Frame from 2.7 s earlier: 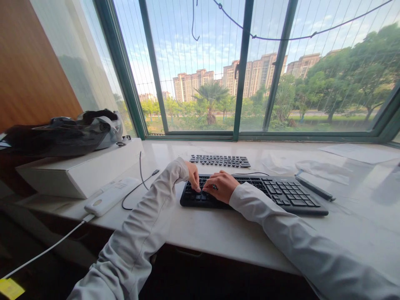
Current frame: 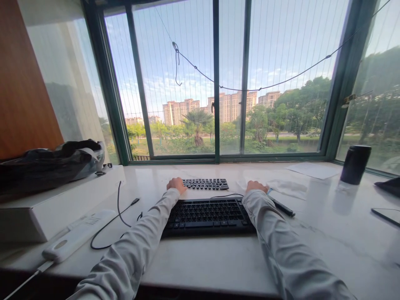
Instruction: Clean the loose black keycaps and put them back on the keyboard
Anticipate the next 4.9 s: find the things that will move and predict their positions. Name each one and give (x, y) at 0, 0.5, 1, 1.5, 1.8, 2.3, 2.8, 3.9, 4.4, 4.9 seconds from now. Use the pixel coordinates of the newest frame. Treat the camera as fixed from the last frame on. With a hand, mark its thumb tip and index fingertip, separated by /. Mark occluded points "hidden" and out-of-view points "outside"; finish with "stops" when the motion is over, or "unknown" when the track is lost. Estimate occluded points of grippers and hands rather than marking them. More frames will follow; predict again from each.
white cleaning wipe: (248, 184) (246, 180) (213, 189) (212, 192) (213, 188) (212, 186) (208, 189) (208, 194) stops
black keycap: hidden (185, 174) (206, 178) (206, 179) (205, 179) hidden hidden (208, 179) stops
left hand: (188, 188)/(183, 187) (188, 176)/(187, 175) (208, 182)/(208, 177) (209, 184)/(208, 181) (211, 185)/(208, 181) (209, 185)/(208, 176) stops
right hand: (247, 190)/(248, 186) (244, 177)/(245, 179) (212, 180)/(211, 178) (208, 182)/(207, 184) (210, 181)/(208, 185) (210, 179)/(208, 180) (209, 181)/(206, 180) (209, 178)/(208, 181) (210, 177)/(209, 180) unknown

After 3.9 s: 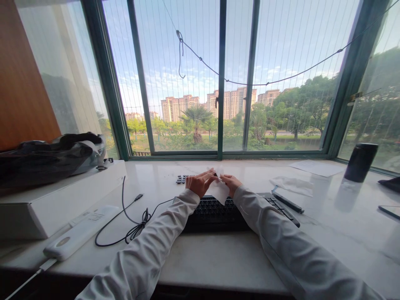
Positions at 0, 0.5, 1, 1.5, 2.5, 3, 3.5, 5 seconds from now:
white cleaning wipe: (219, 189) (221, 187) (218, 187) (215, 188) (219, 187) (250, 166) (241, 186) (241, 186)
black keycap: (216, 174) (216, 174) (215, 174) (215, 175) (216, 175) (215, 175) (213, 172) (193, 206)
left hand: (215, 178)/(216, 172) (217, 179)/(216, 171) (216, 178)/(216, 171) (217, 180)/(215, 174) (218, 178)/(217, 174) (218, 178)/(216, 170) (214, 174)/(213, 158) (193, 208)/(194, 206)

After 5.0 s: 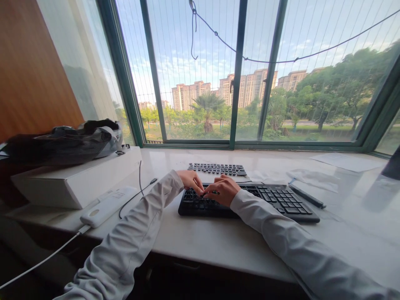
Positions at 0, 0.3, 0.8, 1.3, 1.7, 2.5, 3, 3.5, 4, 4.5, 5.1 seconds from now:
black keycap: (204, 193) (202, 196) (202, 198) stops
left hand: (204, 195)/(204, 193) (203, 197)/(204, 195) (202, 200)/(203, 197) (203, 197)/(202, 196) (202, 199)/(201, 198) (203, 200)/(201, 197) stops

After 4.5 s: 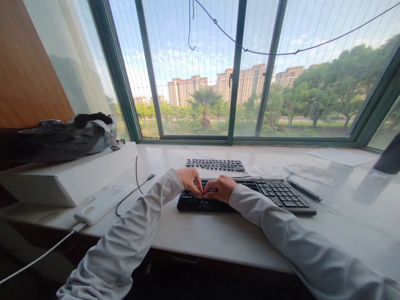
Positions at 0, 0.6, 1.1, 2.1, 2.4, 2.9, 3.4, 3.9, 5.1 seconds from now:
left hand: (202, 198)/(203, 193) (202, 197)/(202, 192) (202, 198)/(202, 193) (203, 182)/(201, 179) (200, 170)/(198, 169) (191, 167)/(188, 168) (189, 168)/(185, 169) (191, 165)/(188, 168) (213, 174)/(214, 170)
right hand: (204, 197)/(204, 192) (203, 197)/(204, 192) (205, 197)/(205, 196) (206, 193)/(210, 198) (203, 197)/(208, 202) (215, 167)/(217, 167) (203, 168)/(205, 164) (204, 165)/(205, 165) (264, 172)/(267, 171)

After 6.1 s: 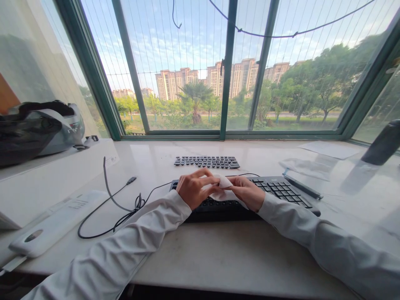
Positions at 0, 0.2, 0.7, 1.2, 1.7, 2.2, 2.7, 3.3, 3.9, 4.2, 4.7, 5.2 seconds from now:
white cleaning wipe: (224, 188) (224, 188) (222, 191) (225, 187) (228, 186) (263, 163) (260, 162) stops
black keycap: (218, 182) (219, 183) (222, 184) (221, 182) (219, 180) (213, 176) (210, 191) (200, 198) (200, 201) stops
left hand: (221, 188)/(220, 182) (223, 190)/(221, 178) (223, 190)/(222, 180) (224, 189)/(219, 183) (221, 186)/(216, 179) (215, 180)/(212, 174) (214, 201)/(211, 191) (201, 197)/(198, 195) (203, 200)/(198, 198) (203, 201)/(197, 199) (204, 201)/(197, 198) (203, 203)/(192, 191)
right hand: (219, 189)/(215, 190) (220, 188)/(217, 189) (221, 182)/(220, 191) (224, 189)/(224, 186) (223, 183)/(220, 181) (269, 164)/(266, 157) (221, 188)/(215, 185) (217, 199)/(210, 199) (217, 201)/(209, 202) (217, 202)/(209, 202) (217, 203)/(209, 204) (209, 212)/(198, 202)

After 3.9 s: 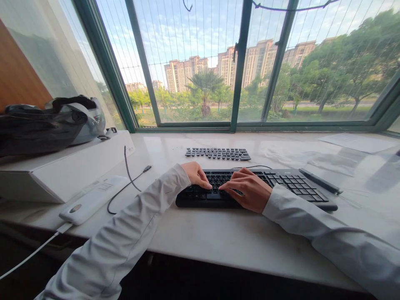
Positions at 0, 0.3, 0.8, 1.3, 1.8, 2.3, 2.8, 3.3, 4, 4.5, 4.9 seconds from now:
white cleaning wipe: (273, 155) (273, 155) (273, 155) (273, 155) (273, 155) (273, 155) (273, 155) (273, 155) (287, 152) (251, 156) (247, 166)
black keycap: hidden hidden hidden hidden hidden hidden hidden hidden hidden (252, 152) (244, 154)
left hand: (214, 188)/(209, 186) (214, 189)/(208, 187) (214, 189)/(208, 186) (214, 191)/(203, 180) (213, 193)/(206, 179) (194, 161)/(192, 157) (211, 158)/(208, 157) (211, 157)/(208, 158) (212, 154)/(210, 156) (252, 156)/(248, 156) (246, 159)/(244, 158)
right hand: (227, 190)/(219, 190) (227, 190)/(220, 190) (228, 191)/(219, 192) (220, 199)/(209, 189) (219, 198)/(210, 192) (245, 164)/(248, 170) (286, 159)/(288, 159) (283, 161)/(287, 161) (291, 153)/(291, 152) (262, 146)/(261, 149) (250, 161)/(246, 154)

